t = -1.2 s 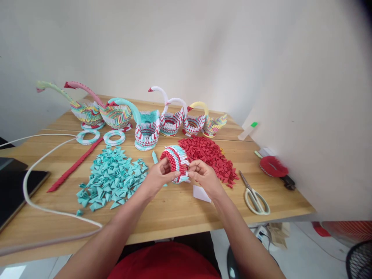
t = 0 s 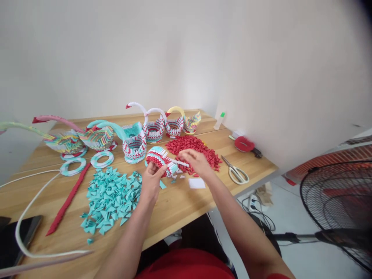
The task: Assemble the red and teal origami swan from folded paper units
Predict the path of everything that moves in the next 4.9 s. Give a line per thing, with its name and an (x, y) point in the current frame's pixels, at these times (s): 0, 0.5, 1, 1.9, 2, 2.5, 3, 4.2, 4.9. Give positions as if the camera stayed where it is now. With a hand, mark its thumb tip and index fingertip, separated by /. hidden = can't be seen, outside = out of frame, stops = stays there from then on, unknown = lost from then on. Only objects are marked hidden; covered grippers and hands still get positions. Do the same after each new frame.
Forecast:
red, teal and white origami swan body: (159, 160) (158, 161) (164, 163) (169, 165) stops
left hand: (167, 165)/(162, 161) (166, 164)/(160, 159) (171, 166)/(164, 158) (172, 167)/(169, 160) (173, 167)/(170, 161) (175, 169)/(172, 163) (175, 169)/(172, 163) (178, 170)/(174, 164) (178, 170)/(173, 164)
right hand: (184, 155)/(180, 156) (190, 166)/(186, 164) (193, 166)/(189, 166) (187, 164)/(189, 166) (186, 163)/(187, 165) (188, 162)/(188, 164) (186, 166)/(184, 164) (184, 166)/(184, 168) (184, 167)/(183, 167)

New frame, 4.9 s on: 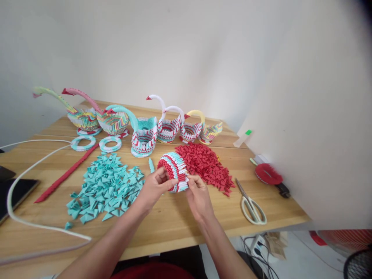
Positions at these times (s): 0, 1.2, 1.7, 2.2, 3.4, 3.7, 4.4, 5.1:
strip of stacked white paper units: hidden (190, 175) (188, 175) (189, 170) (190, 167) (191, 166) (191, 170) (191, 169)
left hand: (181, 181)/(178, 172) (178, 177)/(174, 169) (175, 175)/(172, 170) (175, 173)/(172, 166) stops
right hand: (190, 179)/(188, 179) (194, 169)/(188, 168) (200, 182)/(196, 180) (200, 177)/(197, 174) (205, 178)/(199, 176) stops

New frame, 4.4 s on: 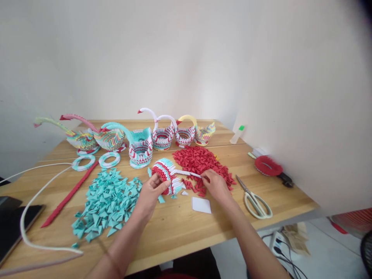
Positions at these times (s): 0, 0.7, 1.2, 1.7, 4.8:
red, teal and white origami swan body: (166, 175) (164, 173) (163, 172) (162, 172) (159, 169)
strip of stacked white paper units: (188, 173) (188, 172) (186, 172) (177, 167) (177, 167)
left hand: (170, 180)/(169, 174) (170, 179)/(167, 173) (168, 177)/(166, 171) (166, 176)/(165, 170) (162, 172)/(159, 168)
right hand: (206, 178)/(201, 179) (204, 179)/(200, 178) (201, 179)/(197, 177) (196, 181)/(190, 178) unknown

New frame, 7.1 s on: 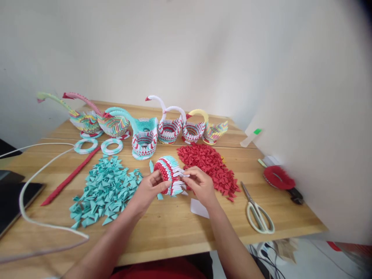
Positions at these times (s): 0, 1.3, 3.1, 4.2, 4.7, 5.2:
left hand: (173, 181)/(173, 173) (173, 182)/(173, 177) (173, 182)/(170, 181) (171, 180)/(171, 170) stops
right hand: (183, 178)/(183, 175) (183, 180)/(183, 179) (181, 179)/(183, 176) (189, 168)/(182, 164) (176, 170)/(178, 174) (177, 167)/(177, 173)

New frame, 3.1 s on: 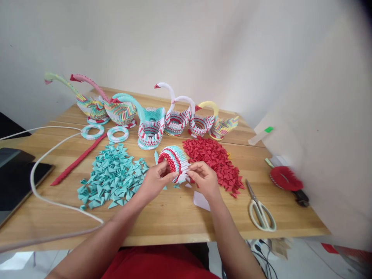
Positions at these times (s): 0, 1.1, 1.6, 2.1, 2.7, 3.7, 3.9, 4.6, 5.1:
left hand: (180, 174)/(176, 172) (177, 171)/(177, 162) (178, 172)/(178, 161) (176, 170)/(176, 159) (176, 170)/(175, 158) (175, 168)/(174, 159) (176, 170)/(175, 161) (176, 170)/(175, 162) (178, 172)/(176, 164)
right hand: (188, 171)/(189, 169) (198, 161)/(189, 156) (184, 162)/(184, 166) (184, 159)/(184, 164) (182, 157)/(185, 165) (184, 164)/(182, 167) (181, 167)/(179, 169) (184, 169)/(181, 171) (180, 171)/(179, 176)

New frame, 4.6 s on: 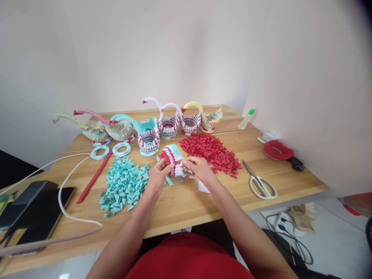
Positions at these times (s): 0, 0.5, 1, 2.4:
right hand: (182, 162)/(181, 165) (179, 165)/(179, 169) (195, 155)/(190, 156) (197, 161)/(192, 163)

